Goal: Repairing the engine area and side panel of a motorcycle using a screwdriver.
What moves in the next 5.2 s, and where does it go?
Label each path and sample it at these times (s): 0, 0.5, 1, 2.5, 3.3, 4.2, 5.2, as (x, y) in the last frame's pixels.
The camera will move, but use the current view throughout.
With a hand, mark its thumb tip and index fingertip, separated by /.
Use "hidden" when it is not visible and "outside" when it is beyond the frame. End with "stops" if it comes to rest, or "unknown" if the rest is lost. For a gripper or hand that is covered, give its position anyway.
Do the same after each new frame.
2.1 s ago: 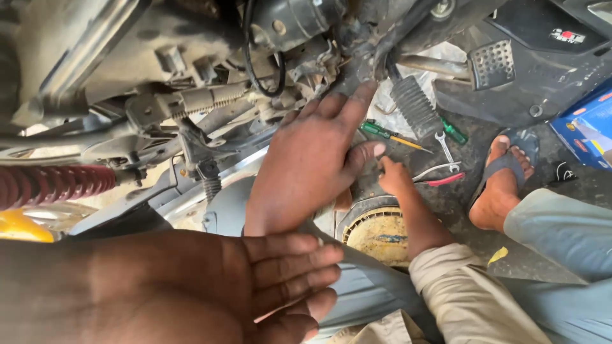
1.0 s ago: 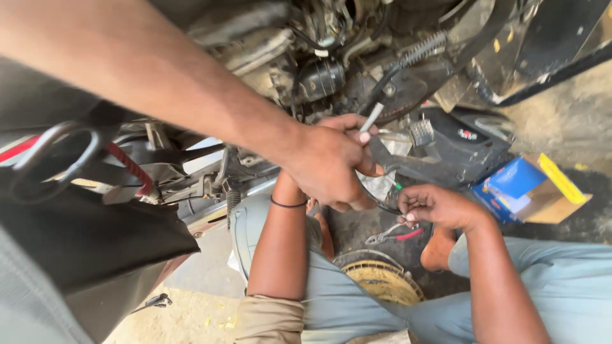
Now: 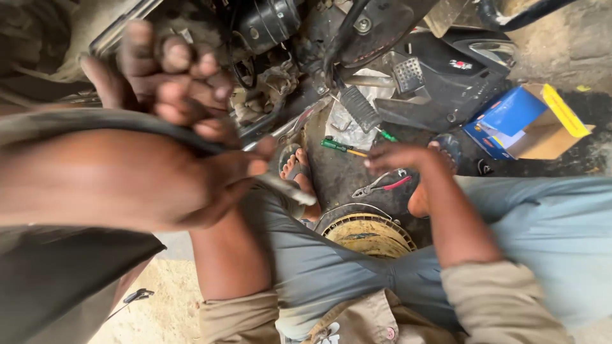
red-handled pliers: (381, 184) (365, 169) (347, 153) hidden hidden hidden hidden
left hand: (79, 72)/(144, 53) (240, 35)/(263, 28) (285, 43)/(287, 22) (203, 7)/outside outside (212, 61)/(199, 68) (193, 72)/(182, 65)
right hand: (367, 168)/(369, 170) (374, 164)/(371, 158) (348, 152)/(355, 152) (400, 134)/(387, 96) (401, 151)/(384, 109) (412, 148)/(391, 106) (414, 148)/(394, 107)

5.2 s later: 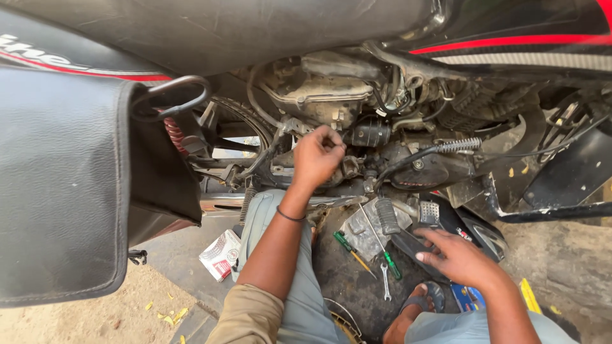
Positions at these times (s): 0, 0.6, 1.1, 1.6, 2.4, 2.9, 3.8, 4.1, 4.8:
left hand: (341, 148)/(338, 144) (352, 154)/(348, 152) (346, 151)/(343, 149) (348, 154)/(346, 147) (352, 148)/(347, 148) (351, 167)/(354, 154) (366, 176)/(371, 155) (377, 183)/(374, 157) (376, 177)/(364, 145)

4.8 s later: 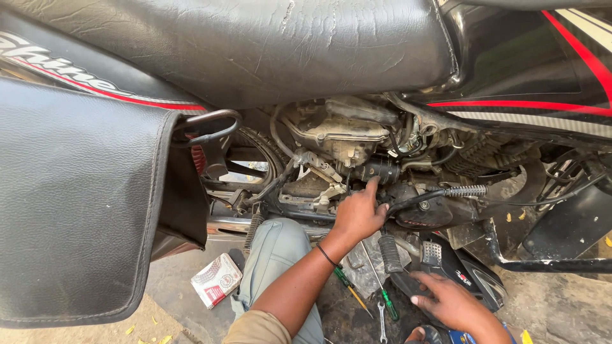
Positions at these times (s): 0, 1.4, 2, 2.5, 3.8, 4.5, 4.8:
left hand: (385, 208)/(375, 176) (388, 213)/(384, 194) (390, 182)/(379, 160) (398, 156)/(387, 156) (400, 154)/(395, 154) (375, 145)/(383, 161) (381, 153)/(381, 171)
right hand: (415, 301)/(410, 273) (408, 303)/(407, 263) (407, 303)/(403, 265) (403, 304)/(399, 264) (400, 299)/(399, 263) (405, 301)/(403, 265) (409, 302)/(405, 264)

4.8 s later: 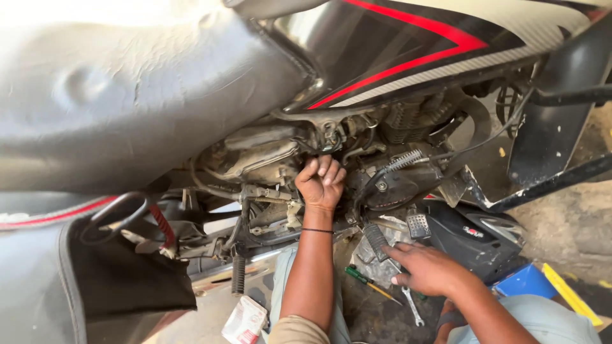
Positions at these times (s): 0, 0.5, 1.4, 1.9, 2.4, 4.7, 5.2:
left hand: (309, 156)/(316, 173) (321, 156)/(314, 170) (356, 158)/(351, 164) (342, 154)/(368, 149) (340, 156)/(363, 168) (346, 182)/(334, 173) (362, 189)/(334, 168)
right hand: (397, 284)/(385, 247) (415, 289)/(395, 248) (432, 307)/(408, 260) (437, 298)/(424, 275) (425, 296)/(422, 270) unknown

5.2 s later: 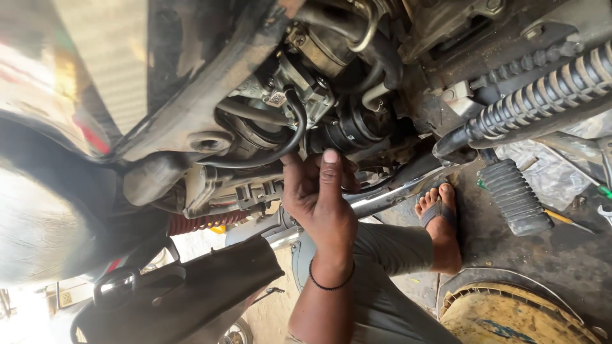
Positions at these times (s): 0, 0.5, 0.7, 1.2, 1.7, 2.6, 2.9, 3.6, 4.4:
green-handled screwdriver with yellow shaft: (551, 214) (551, 214) (551, 214) hidden hidden (516, 73) (513, 67) (483, 61) (476, 83)
left hand: (331, 156)/(285, 126) (336, 154)/(305, 120) (314, 141)/(315, 125) (293, 154)/(294, 131) (289, 163)/(298, 133) (239, 97)/(272, 81) (251, 111)/(286, 114) (290, 159)/(324, 154) (286, 194)/(305, 122)

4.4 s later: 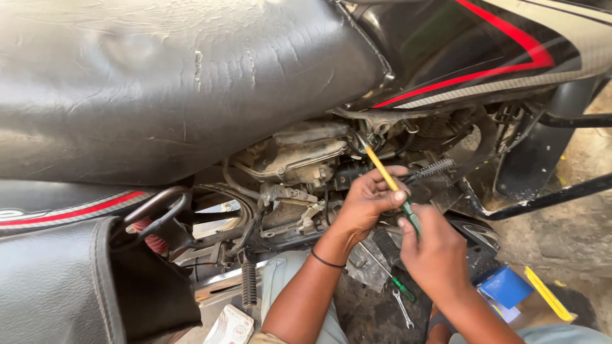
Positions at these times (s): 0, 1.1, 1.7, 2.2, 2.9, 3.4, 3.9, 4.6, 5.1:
green-handled screwdriver with yellow shaft: (401, 198) (399, 199) (409, 195) (407, 194) (399, 195) (416, 275) (447, 250) (443, 250) (429, 256)
left hand: (405, 196)/(404, 172) (402, 202)/(391, 163) (408, 198)/(404, 165) (405, 197)/(401, 165) (388, 184)/(391, 163) (397, 201)/(406, 192) (417, 251)/(434, 242) (412, 247)/(427, 239) (416, 261)/(427, 258)
right hand: (408, 221)/(414, 209) (418, 224)/(415, 216) (421, 229)/(433, 214) (411, 230)/(420, 217) (411, 224)/(414, 211) (424, 308)/(429, 282) (470, 275)/(477, 257) (470, 276)/(477, 259) (466, 273)/(445, 271)

